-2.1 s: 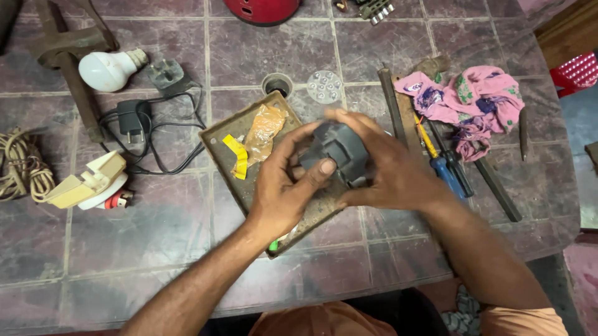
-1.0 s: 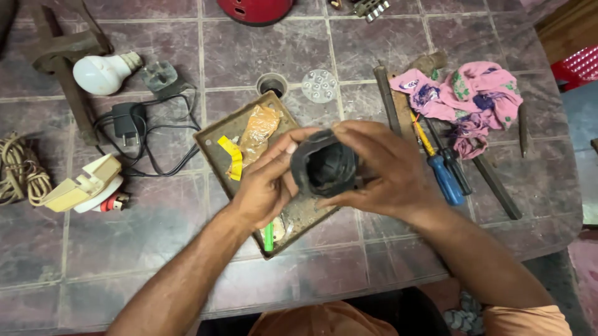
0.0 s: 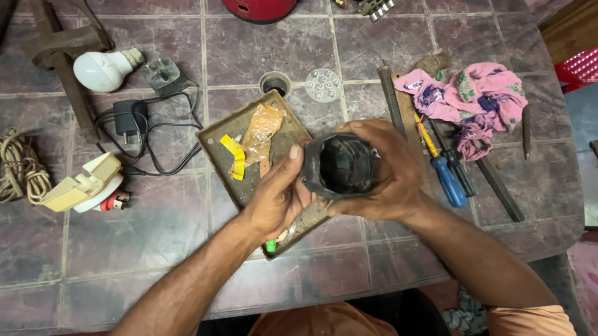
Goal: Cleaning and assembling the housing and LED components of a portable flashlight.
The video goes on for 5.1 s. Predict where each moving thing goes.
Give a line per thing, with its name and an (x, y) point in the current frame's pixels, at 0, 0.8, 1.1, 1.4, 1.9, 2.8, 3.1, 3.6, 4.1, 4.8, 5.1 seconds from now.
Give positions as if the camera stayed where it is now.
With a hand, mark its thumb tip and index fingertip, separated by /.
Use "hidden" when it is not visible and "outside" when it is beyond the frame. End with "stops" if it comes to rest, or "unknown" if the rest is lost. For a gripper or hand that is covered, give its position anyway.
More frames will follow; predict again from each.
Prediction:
black flashlight bezel ring: (340, 166) (326, 185) (324, 186) (325, 189) (337, 175) (350, 148) (350, 155) (319, 165) (326, 177) (336, 173) (328, 164)
black finned flashlight housing: (335, 169) (324, 189) (323, 190) (323, 193) (333, 178) (317, 152) (323, 155) (320, 170) (324, 183) (333, 179) (327, 171)
left hand: (292, 150)/(327, 146) (291, 143)/(325, 174) (291, 141)/(326, 175) (291, 144)/(328, 169) (285, 150)/(322, 148) (327, 179)/(318, 123) (329, 185)/(322, 120) (330, 196)/(311, 107) (336, 215)/(319, 116) (341, 219)/(333, 129) (340, 211)/(326, 125)
right hand: (330, 214)/(355, 128) (330, 214)/(331, 149) (325, 223)/(324, 151) (320, 226)/(326, 157) (326, 213)/(344, 167) (337, 189)/(370, 114) (323, 197)/(368, 121) (358, 182)/(349, 133) (359, 170)/(352, 146) (382, 170)/(372, 142) (380, 160)/(371, 119)

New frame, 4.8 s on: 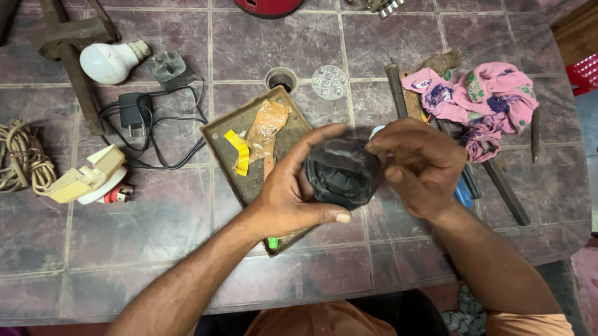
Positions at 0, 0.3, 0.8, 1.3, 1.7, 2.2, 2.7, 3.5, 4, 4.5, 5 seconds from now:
black flashlight bezel ring: (343, 172) (335, 163) (331, 155) (326, 146) (333, 151) (347, 143) (361, 141) (396, 111) (412, 106) (390, 121) (376, 134)
black finned flashlight housing: (340, 178) (335, 170) (331, 158) (327, 150) (316, 165) (326, 156) (327, 151) (312, 141) (315, 144) (313, 148) (300, 191)
left hand: (347, 219)/(341, 127) (346, 211)/(334, 123) (348, 198)/(325, 126) (345, 190)/(319, 115) (350, 201)/(321, 131) (350, 191)/(318, 121) (336, 179)/(322, 123) (301, 146)/(300, 117) (316, 161)/(310, 120) (326, 168)/(314, 121) (321, 159)/(324, 176)
right hand: (391, 170)/(381, 141) (390, 160)/(381, 117) (360, 152)/(349, 130) (364, 148)/(348, 128) (351, 190)/(341, 118) (361, 176)/(342, 113) (362, 167)/(356, 112) (432, 109)/(395, 94) (453, 101)/(400, 86) (432, 95)/(369, 111) (414, 107)/(363, 144)

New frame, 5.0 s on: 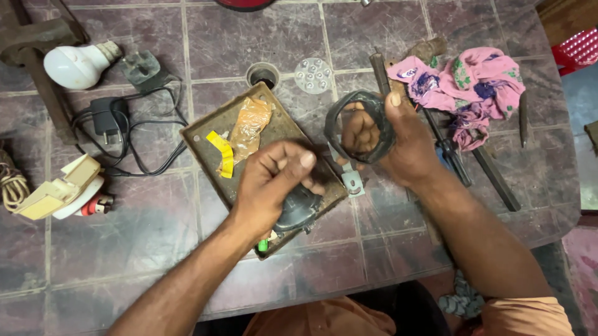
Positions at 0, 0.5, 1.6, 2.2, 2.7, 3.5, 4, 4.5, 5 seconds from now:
black flashlight bezel ring: (360, 127) (302, 115) (289, 102) (326, 140) (325, 139) (324, 130) (332, 150) (322, 130) (290, 107)
clear round multi-LED lens: (313, 76) (313, 76) (338, 100) (344, 115) (323, 140) (324, 143) (330, 152) (335, 133) (340, 116)
left hand: (305, 155)/(310, 172) (282, 142)/(296, 129) (271, 126)/(274, 103) (307, 155)/(300, 121) (306, 154)/(300, 123) (308, 165)/(302, 122) (309, 169)/(322, 149) (298, 152)/(307, 136) (259, 128)/(272, 108)
right hand: (397, 97)/(347, 137) (384, 84)/(381, 67) (332, 109)/(333, 78) (352, 123)/(362, 89) (328, 154)/(332, 116) (336, 142)/(342, 108) (339, 164)/(358, 163) (340, 166)/(317, 129) (302, 197)/(290, 152)

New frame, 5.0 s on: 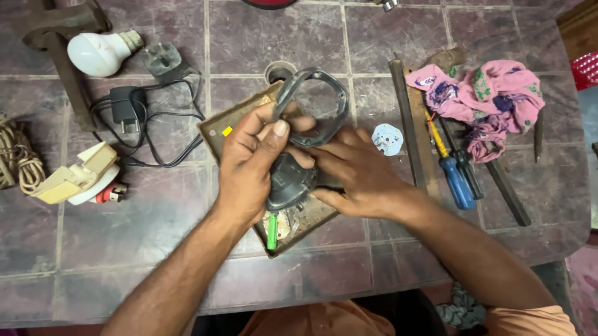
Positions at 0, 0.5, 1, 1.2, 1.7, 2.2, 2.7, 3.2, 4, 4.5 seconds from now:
black flashlight bezel ring: (311, 107) (328, 119) (335, 132) (335, 133) (337, 131) (336, 133) (339, 134) (342, 137) (328, 156) (326, 153)
clear round multi-LED lens: (361, 120) (365, 105) (336, 131) (336, 132) (335, 132) (336, 133) (339, 135) (342, 139) (324, 160) (324, 150)
left hand: (279, 126)/(293, 107) (297, 137)/(310, 119) (310, 144)/(312, 118) (307, 141)/(315, 122) (309, 143)/(310, 119) (307, 140)/(317, 131) (308, 142)/(318, 132) (311, 146)/(323, 133) (296, 145)/(319, 124) (336, 193)/(312, 111)
right hand: (315, 198)/(306, 152) (354, 122)/(367, 80) (364, 139)/(340, 105) (366, 141)/(341, 109) (372, 137)/(346, 111) (363, 144)/(349, 104) (366, 148)/(351, 112) (372, 149)/(356, 114) (343, 183)/(341, 168) (358, 176)/(344, 161)

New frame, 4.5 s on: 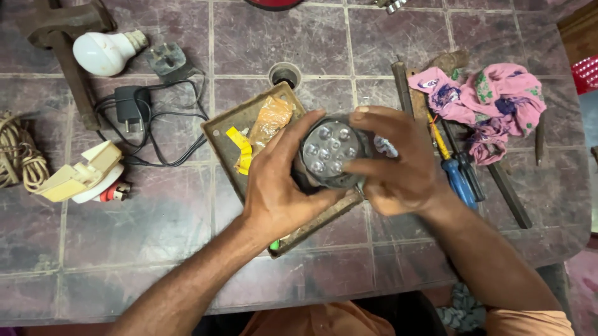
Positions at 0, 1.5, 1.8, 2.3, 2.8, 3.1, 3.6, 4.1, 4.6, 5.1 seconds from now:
black flashlight bezel ring: (332, 152) (337, 158) (338, 158) (342, 165) (342, 163) (348, 168) (340, 162) (330, 149) (336, 158) (332, 155)
clear round multi-LED lens: (330, 149) (334, 159) (337, 159) (342, 166) (342, 163) (348, 170) (340, 163) (355, 159) (338, 156) (329, 157)
left hand: (340, 192)/(319, 110) (336, 190)/(329, 119) (341, 193)/(328, 119) (344, 193)/(334, 125) (336, 192)/(335, 123) (348, 199)/(343, 134) (340, 194)/(336, 124) (329, 185)/(320, 112) (340, 196)/(329, 120) (335, 196)/(324, 116)
right hand: (363, 176)/(350, 160) (330, 189)/(341, 142) (340, 167)/(353, 146) (352, 176)/(355, 149) (341, 186)/(350, 141) (346, 190)/(359, 153) (338, 188)/(345, 140) (352, 167)/(373, 158) (346, 170)/(360, 166) (341, 209)/(344, 170)

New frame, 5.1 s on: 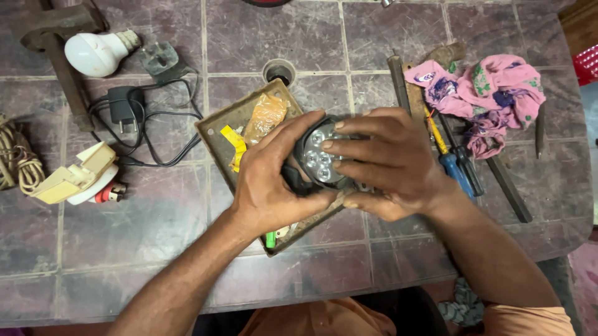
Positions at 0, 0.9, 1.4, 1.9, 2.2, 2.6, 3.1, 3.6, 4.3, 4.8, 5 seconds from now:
black flashlight bezel ring: (327, 152) (340, 152) (341, 150) (341, 151) (341, 152) (344, 152) (347, 152) (332, 150) (331, 161) (332, 154) (325, 149)
clear round multi-LED lens: (324, 154) (335, 154) (341, 154) (339, 152) (340, 152) (344, 154) (347, 156) (344, 159) (341, 164) (333, 154) (378, 122)
left hand: (331, 194)/(319, 112) (339, 189)/(317, 117) (314, 146)/(319, 159) (314, 144)/(315, 169) (314, 145)/(317, 165) (317, 149)/(318, 159) (321, 152)/(316, 162) (338, 179)/(334, 145) (336, 205)/(337, 119) (346, 199)/(320, 114) (338, 188)/(309, 110)
right hand: (337, 206)/(340, 167) (343, 154)/(338, 137) (365, 149)/(336, 137) (363, 135)/(337, 126) (365, 135)/(338, 122) (364, 143)/(343, 112) (369, 148)/(342, 119) (345, 167)/(339, 133) (343, 183)/(363, 141) (370, 122)/(331, 124) (385, 123)/(385, 92)

